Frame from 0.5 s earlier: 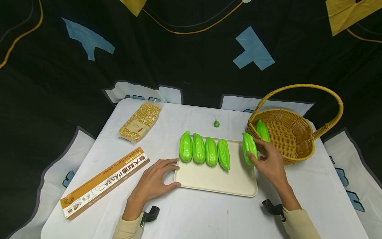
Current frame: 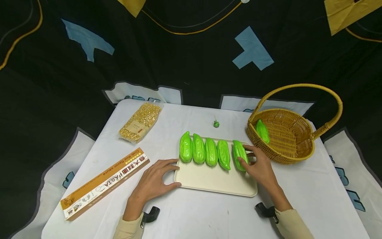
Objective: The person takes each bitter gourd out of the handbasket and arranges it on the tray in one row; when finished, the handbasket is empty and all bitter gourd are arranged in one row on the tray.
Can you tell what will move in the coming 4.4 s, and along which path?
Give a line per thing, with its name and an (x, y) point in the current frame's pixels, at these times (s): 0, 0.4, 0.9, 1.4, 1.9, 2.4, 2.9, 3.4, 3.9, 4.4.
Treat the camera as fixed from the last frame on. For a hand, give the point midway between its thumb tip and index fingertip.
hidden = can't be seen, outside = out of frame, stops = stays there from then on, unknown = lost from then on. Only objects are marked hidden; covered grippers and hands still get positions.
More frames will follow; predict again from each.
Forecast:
right hand: (236, 152) (232, 154) (232, 153) (245, 143) (259, 133) (262, 128) (259, 128) (258, 129) (260, 130) (266, 128)

